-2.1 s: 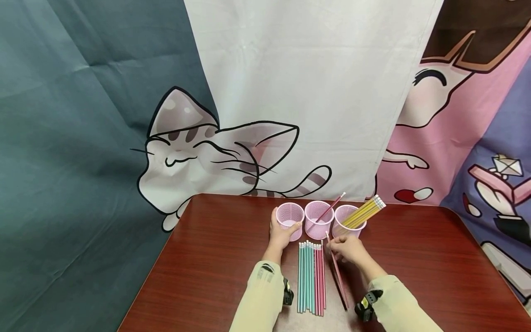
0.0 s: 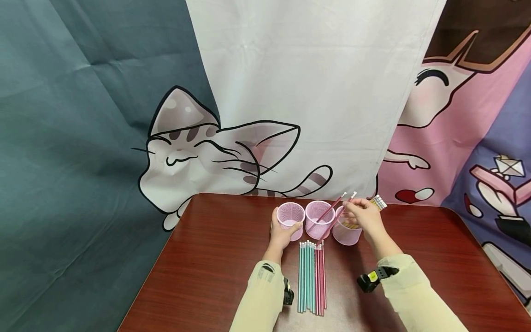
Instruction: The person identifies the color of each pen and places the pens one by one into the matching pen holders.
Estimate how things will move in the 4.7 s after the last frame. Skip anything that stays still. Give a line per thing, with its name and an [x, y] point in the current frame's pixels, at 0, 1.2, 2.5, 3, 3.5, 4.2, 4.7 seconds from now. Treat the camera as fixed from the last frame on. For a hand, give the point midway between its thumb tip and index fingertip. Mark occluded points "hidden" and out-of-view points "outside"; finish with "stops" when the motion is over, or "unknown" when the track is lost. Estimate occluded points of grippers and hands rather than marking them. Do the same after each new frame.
red pencil: [338, 216] [342, 203] [329, 214] stops
right hand: [347, 206] [356, 197] [341, 207] [343, 204] [332, 225] [326, 257] [327, 257]

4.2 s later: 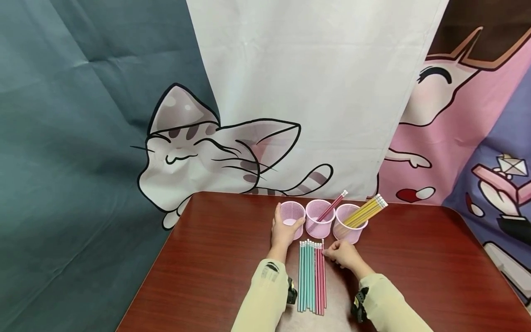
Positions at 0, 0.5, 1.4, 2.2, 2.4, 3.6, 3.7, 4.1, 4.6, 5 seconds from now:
red pencil: [324, 274] [325, 274] [328, 274] [334, 273] [336, 273] [328, 242] [329, 235] [335, 221] [337, 205] [342, 194]
right hand: [326, 256] [327, 256] [329, 260] [331, 257] [331, 256] [337, 225] [339, 218] [344, 202] [354, 185] [357, 181]

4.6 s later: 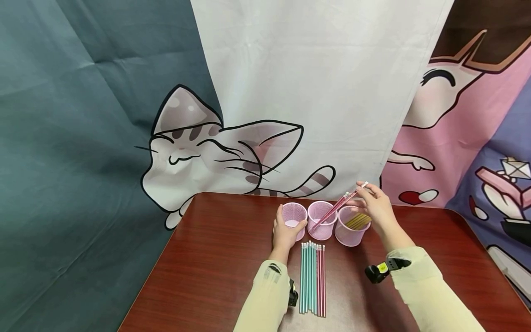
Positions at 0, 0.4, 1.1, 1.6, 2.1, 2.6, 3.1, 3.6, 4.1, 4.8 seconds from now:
red pencil: [339, 207] [345, 195] [334, 213] stops
red pencil: [324, 280] [324, 280] [324, 280] [324, 280] [324, 280] [324, 280] [324, 280] [328, 282] [329, 283] [335, 279]
right hand: [356, 187] [360, 183] [349, 200] [348, 203] [349, 203] [332, 232] [326, 258] [327, 260] [329, 262] [329, 256]

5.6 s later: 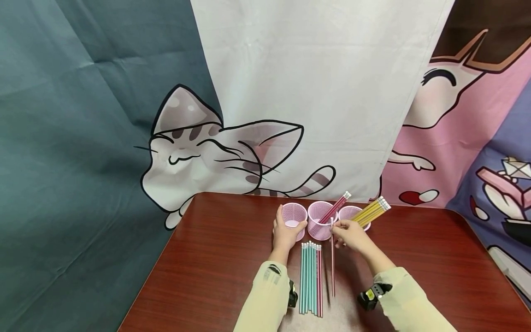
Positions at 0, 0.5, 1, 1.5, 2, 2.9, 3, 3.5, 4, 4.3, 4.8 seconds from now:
red pencil: [333, 256] [337, 236] [344, 203] [344, 197] [334, 212] [332, 212] [332, 212] hidden hidden hidden hidden
right hand: [332, 231] [339, 211] [356, 182] [361, 182] [352, 202] [345, 210] [339, 214] [325, 255] [325, 259] stops

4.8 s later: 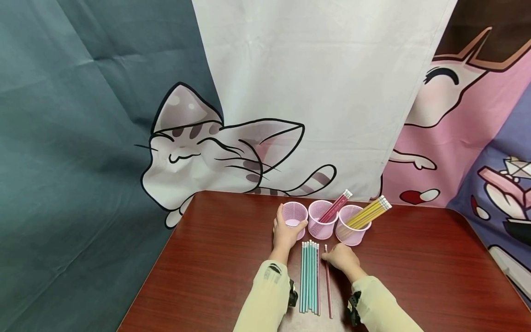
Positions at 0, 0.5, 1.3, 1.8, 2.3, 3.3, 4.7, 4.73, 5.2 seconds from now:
red pencil: [329, 281] [332, 272] [336, 245] [337, 229] [339, 215] [343, 204] [336, 211] stops
right hand: [328, 260] [329, 251] [335, 224] [340, 209] [348, 197] [358, 196] [349, 206] stops

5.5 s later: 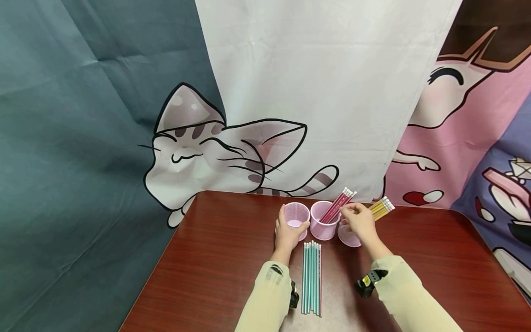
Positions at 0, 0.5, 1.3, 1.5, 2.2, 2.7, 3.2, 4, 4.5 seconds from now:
red pencil: [321, 280] [321, 280] [321, 280] [322, 280] [330, 281] [332, 272] [334, 258] [338, 231] [340, 217]
right hand: [342, 211] [329, 249] [325, 258] [326, 259] [328, 259] [329, 250] [331, 235] [340, 207] [344, 195]

